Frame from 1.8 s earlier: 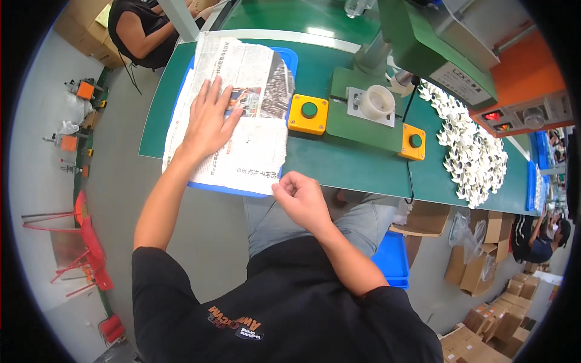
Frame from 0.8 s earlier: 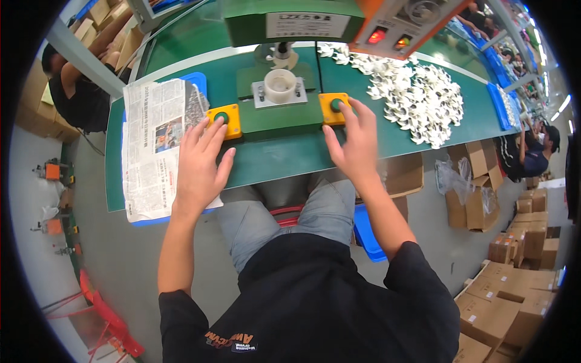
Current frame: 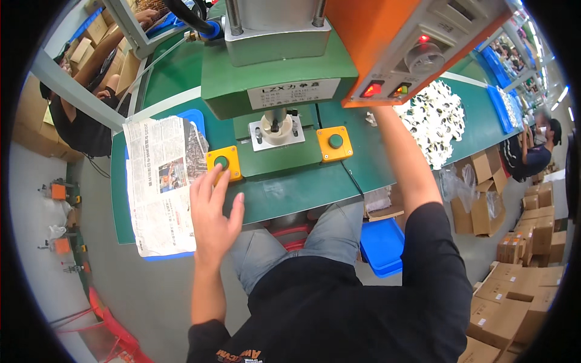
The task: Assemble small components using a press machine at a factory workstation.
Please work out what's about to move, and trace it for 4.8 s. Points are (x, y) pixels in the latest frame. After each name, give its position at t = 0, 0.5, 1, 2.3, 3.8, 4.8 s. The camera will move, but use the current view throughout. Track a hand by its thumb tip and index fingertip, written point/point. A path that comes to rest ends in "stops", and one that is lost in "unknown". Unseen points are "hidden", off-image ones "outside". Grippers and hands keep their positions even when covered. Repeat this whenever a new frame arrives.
pile of white plastic impellers: (434, 118) (434, 118) (401, 116) (401, 118) (386, 116) (387, 114)
left hand: (236, 197)/(227, 173) (249, 215)/(248, 191) (335, 244)/(341, 226) (371, 237)/(382, 224) (385, 178)/(387, 158) (388, 180)/(392, 158)
right hand: (345, 87)/(347, 78) (323, 114)/(329, 107) (391, 65)/(397, 61) (452, 143)/(462, 138) (456, 118)/(459, 114) (415, 122)/(418, 122)

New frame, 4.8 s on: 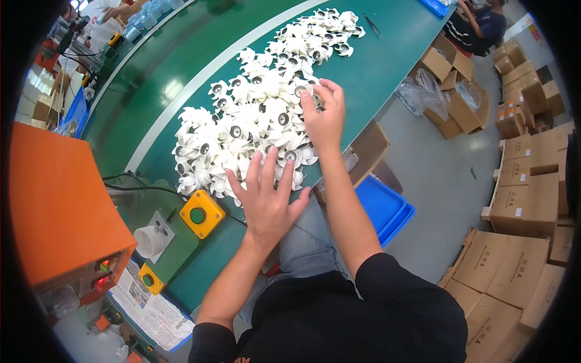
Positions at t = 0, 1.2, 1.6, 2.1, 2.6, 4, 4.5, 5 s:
pile of white plastic impellers: (259, 113) (268, 108) (264, 107) (251, 122) (240, 131) (245, 125) (250, 116) (259, 113)
left hand: (304, 190)/(290, 166) (306, 208)/(294, 197) (304, 200)/(294, 191) (302, 197)/(294, 187) (301, 196)/(293, 191) (296, 194)/(294, 188) (291, 192)/(290, 185) (286, 193)/(289, 184)
right hand: (302, 94)/(309, 88) (318, 13)/(317, 13) (283, 37)/(281, 35) (248, 77)/(247, 73) (192, 68)/(196, 55) (229, 52)/(239, 45) (271, 32)/(279, 32) (324, 21)/(321, 21)

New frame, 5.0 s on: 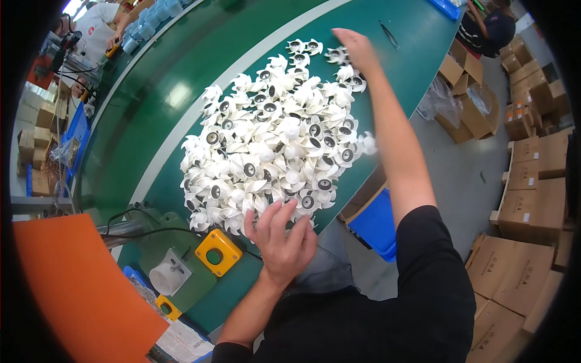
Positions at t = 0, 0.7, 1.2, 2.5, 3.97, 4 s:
pile of white plastic impellers: (272, 145) (267, 169) stops
white plastic impeller: hidden hidden (151, 311) (151, 311) (121, 305) (120, 300)
left hand: (303, 227)/(306, 219) (316, 233)/(316, 225) (203, 319)/(193, 317) (184, 310)/(166, 303) (124, 299)/(116, 298) (124, 297)/(117, 295)
right hand: (337, 31)/(333, 30) (383, 49)/(369, 49) (308, 190)/(310, 176) (291, 221)/(288, 225) (155, 260)/(153, 259) (156, 260)/(153, 258)

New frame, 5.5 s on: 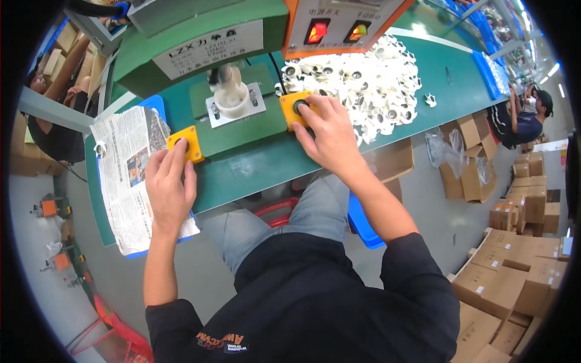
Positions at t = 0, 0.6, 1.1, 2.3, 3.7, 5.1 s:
white plastic impeller: (229, 82) (229, 82) (224, 72) (107, 151) (114, 142) (114, 142)
white plastic impeller: hidden hidden (294, 59) (233, 77) stops
left hand: (186, 164)/(183, 140) (188, 142)/(179, 113) (242, 78)/(218, 58) (116, 149)/(103, 145) (170, 158)/(165, 138) (186, 154)/(177, 137)
right hand: (298, 126)/(302, 108) (334, 74)/(340, 75) (302, 62)/(306, 66) (289, 131)/(286, 124) (283, 137)/(303, 113) (288, 132)/(300, 107)

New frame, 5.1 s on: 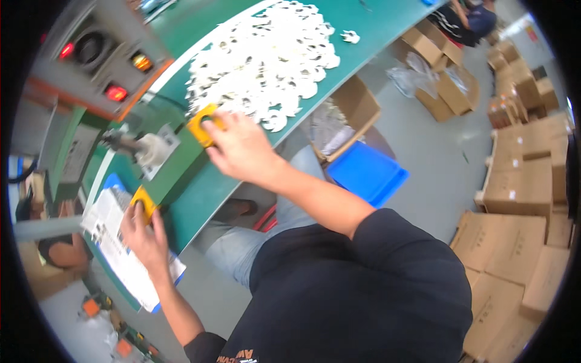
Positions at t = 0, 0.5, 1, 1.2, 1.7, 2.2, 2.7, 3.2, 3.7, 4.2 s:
white plastic impeller: (150, 148) (150, 148) (150, 148) (130, 143) (138, 152) (110, 237) (100, 235) stops
left hand: (151, 213)/(138, 203) (133, 202)/(128, 202) (132, 161)/(113, 151) (137, 153)/(122, 149) (148, 151)/(130, 150) (119, 236)/(107, 239) (113, 225)/(104, 228) (112, 231)/(105, 235) (108, 234)/(107, 240) (155, 228)/(144, 214)
right hand: (213, 151)/(209, 124) (216, 111)/(217, 103) (232, 46)/(222, 41) (233, 46)/(227, 42) (220, 36)/(232, 32) (136, 126)/(141, 130) (152, 120)/(147, 122) (197, 123)/(190, 123) (212, 131)/(204, 118) (215, 154)/(198, 133)

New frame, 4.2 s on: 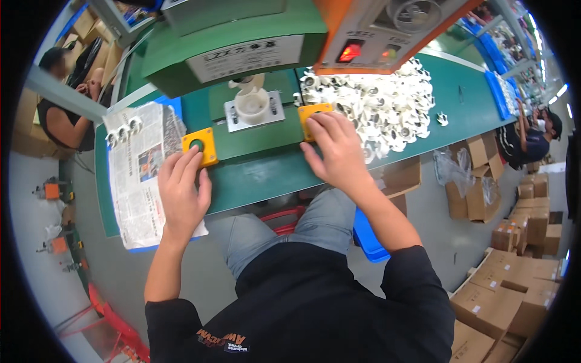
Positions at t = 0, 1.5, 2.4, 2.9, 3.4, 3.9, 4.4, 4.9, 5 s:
white plastic impeller: (250, 83) (247, 81) (147, 116) (145, 120) (145, 120) (145, 120) (145, 120) hidden hidden
white plastic impeller: hidden (294, 80) (238, 97) (238, 97) (238, 97) (238, 97) (208, 102) (149, 117) (153, 115)
white plastic impeller: hidden hidden hidden hidden hidden (331, 68) (272, 92) (260, 78) (260, 78)
left hand: (200, 173)/(199, 153) (264, 83)/(243, 64) (157, 121)/(145, 109) (209, 166)/(202, 146) (205, 154)/(202, 140) (232, 116)/(223, 96) (239, 100)/(220, 82) (165, 115)/(154, 104) (171, 114)/(160, 103)
right hand: (308, 146)/(310, 120) (310, 71)/(309, 68) (295, 90)/(285, 92) (312, 139)/(316, 121) (334, 80)/(332, 73) (344, 77)/(340, 73) (294, 109)/(280, 98) (290, 101)/(273, 88) (293, 111)/(283, 100)

